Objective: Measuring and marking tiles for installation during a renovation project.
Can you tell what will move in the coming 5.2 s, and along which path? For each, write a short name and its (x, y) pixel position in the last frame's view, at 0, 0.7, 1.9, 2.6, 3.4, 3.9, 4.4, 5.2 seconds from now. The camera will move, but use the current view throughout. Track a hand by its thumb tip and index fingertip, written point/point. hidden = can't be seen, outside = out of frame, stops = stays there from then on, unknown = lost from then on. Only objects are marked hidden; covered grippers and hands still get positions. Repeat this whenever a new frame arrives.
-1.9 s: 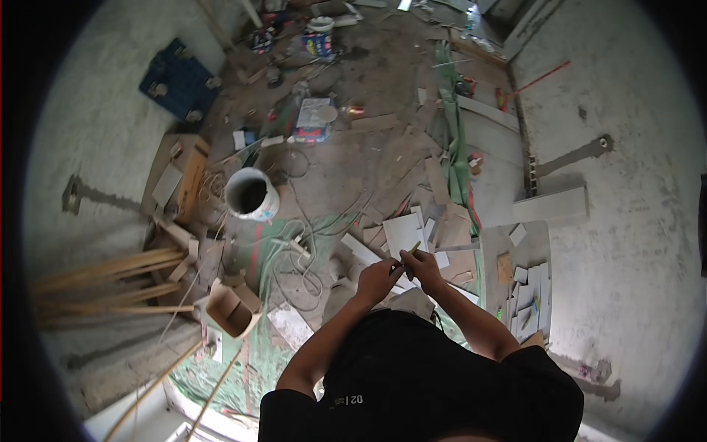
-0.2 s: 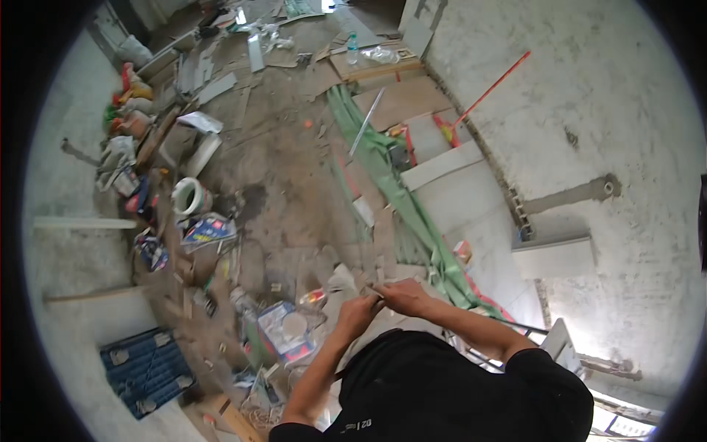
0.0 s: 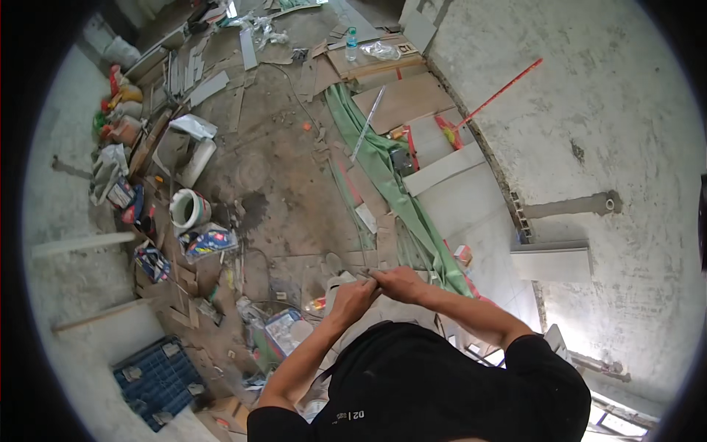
metal measuring tape strip: (368, 124) (368, 124) (266, 175) (370, 418) outside outside outside outside
yellow and black marking pen: (367, 276) (364, 160) hidden (343, 404) outside outside outside outside
left hand: (382, 293)/(374, 290) (313, 284)/(320, 282) (309, 237)/(298, 245) (379, 408)/(377, 410) outside outside outside outside
right hand: (379, 288)/(366, 270) (355, 159)/(366, 168) (270, 180)/(273, 180) (353, 409)/(347, 394) outside outside outside outside

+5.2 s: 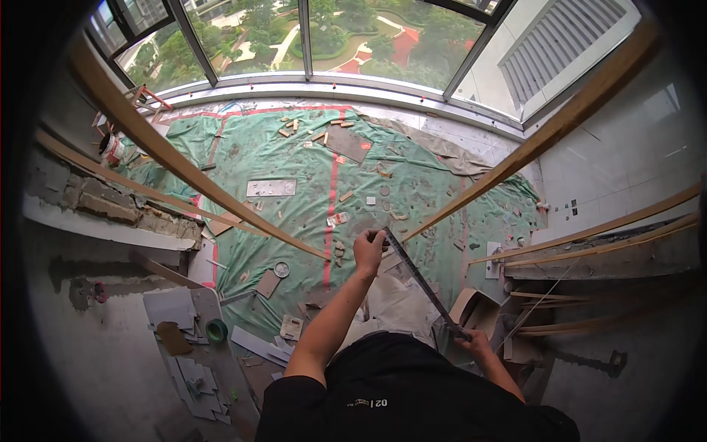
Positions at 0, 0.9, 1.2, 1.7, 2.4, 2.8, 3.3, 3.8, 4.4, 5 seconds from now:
metal measuring tape strip: (429, 293) (421, 172) (375, 115) (300, 64) (173, 90) (163, 102) (144, 122) (87, 134) (100, 132) (65, 149)
yellow and black marking pen: (461, 333) hidden hidden (314, 74) (187, 84) (174, 95) (152, 117) (95, 130) (102, 128) (69, 146)
left hand: (383, 230)/(383, 233) (326, 163)/(324, 164) (306, 139)/(306, 142) (214, 144)/(215, 147) (197, 154)/(200, 160) (136, 183)/(140, 186) (113, 170)/(115, 173) (91, 175)/(93, 176) (80, 167)/(82, 169) (66, 169)/(67, 171)
right hand: (455, 340)/(458, 337) (410, 221)/(414, 223) (389, 134)/(395, 137) (309, 76)/(314, 77) (189, 83)/(195, 81) (172, 99)/(177, 95) (149, 120)/(153, 117) (93, 132)/(97, 130) (101, 132)/(103, 130) (69, 146)/(70, 147)

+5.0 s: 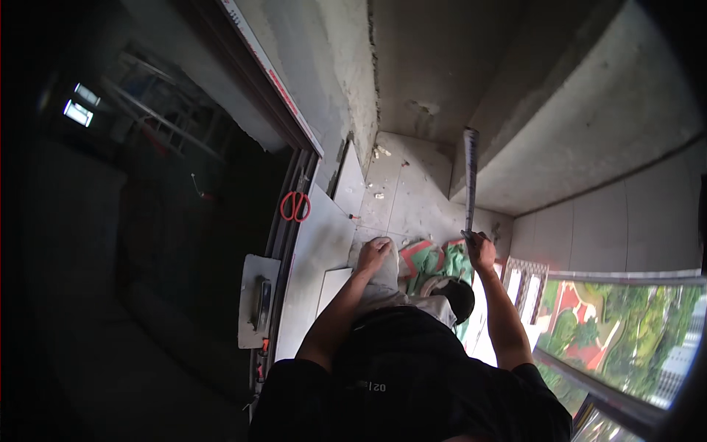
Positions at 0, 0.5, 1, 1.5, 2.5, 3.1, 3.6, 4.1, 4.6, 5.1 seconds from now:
metal measuring tape strip: (471, 193) (390, 156) (368, 169) (365, 240) (346, 260) (326, 252) (345, 211) (339, 199) stops
yellow and black marking pen: (468, 236) (415, 172) (405, 161) (371, 162) (362, 215) (354, 217) (351, 188) (333, 177) (330, 170) (332, 170)
left hand: (391, 245)/(389, 241) (402, 156)/(399, 152) (375, 177)/(372, 176) (374, 239)/(371, 240) (354, 258)/(352, 260) (338, 251)/(337, 254) (350, 224)/(348, 225) (346, 208)/(346, 210) stops
right hand: (466, 240)/(466, 237) (413, 172)/(411, 170) (403, 163)/(400, 161) (369, 173)/(374, 164) (364, 223)/(363, 219) (355, 226)/(358, 222) (345, 198)/(343, 195) (324, 186)/(330, 179) (320, 183)/(327, 175) (322, 181)/(321, 179)

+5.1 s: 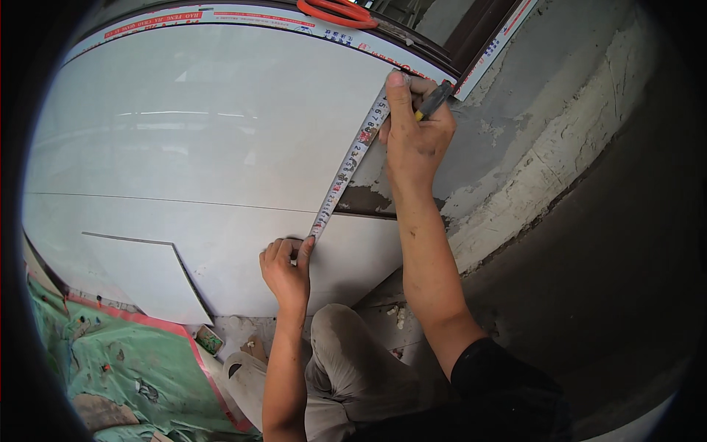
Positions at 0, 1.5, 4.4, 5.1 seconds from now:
metal measuring tape strip: (331, 199) (318, 202) (313, 211) (320, 194)
left hand: (312, 239)/(300, 253) (297, 238)/(288, 249) (307, 216)/(299, 223) (311, 215)/(301, 222)
right hand: (398, 75)/(393, 92) (386, 73)/(385, 85) (374, 67)/(385, 73) (390, 70)/(395, 81)

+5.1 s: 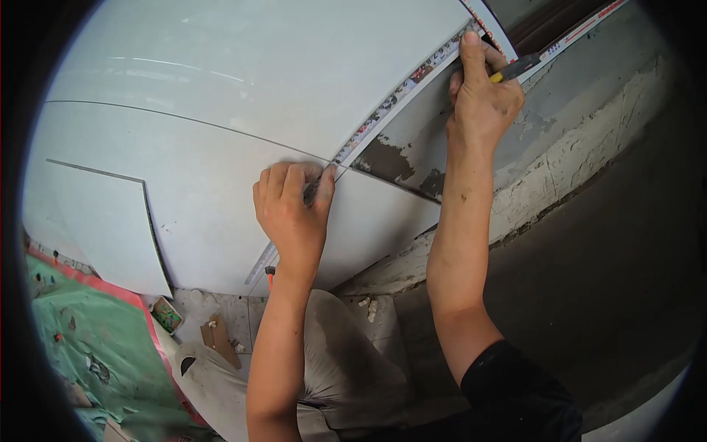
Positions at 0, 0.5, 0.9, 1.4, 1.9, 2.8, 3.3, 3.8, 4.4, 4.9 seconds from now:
metal measuring tape strip: (353, 144) (342, 151) (339, 155) (350, 147) (346, 148) (309, 152) hidden hidden hidden hidden
yellow and black marking pen: (503, 74) (503, 75) (500, 76) (497, 77) (495, 77) (403, 223) (291, 345) hidden hidden hidden
left hand: (327, 171)/(315, 177) (331, 168)/(317, 177) (331, 167)/(317, 175) (327, 173)/(313, 184) (324, 172)/(310, 182) (272, 189)/(258, 182) unknown
right hand: (471, 34)/(464, 47) (464, 29)/(464, 39) (463, 29)/(463, 39) (467, 37)/(460, 49) (463, 37)/(457, 49) (365, 222)/(363, 224) (243, 422)/(284, 370) unknown

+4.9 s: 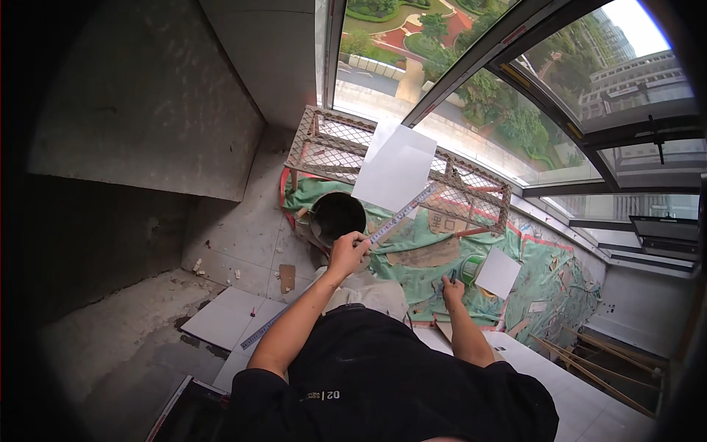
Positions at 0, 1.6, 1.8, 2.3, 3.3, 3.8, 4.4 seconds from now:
metal measuring tape strip: (370, 241) (356, 196) stops
yellow and black marking pen: (453, 277) (407, 152) stops
left hand: (372, 240)/(371, 242) (358, 198)/(357, 201) stops
right hand: (446, 275)/(446, 280) (401, 156)/(398, 158) stops

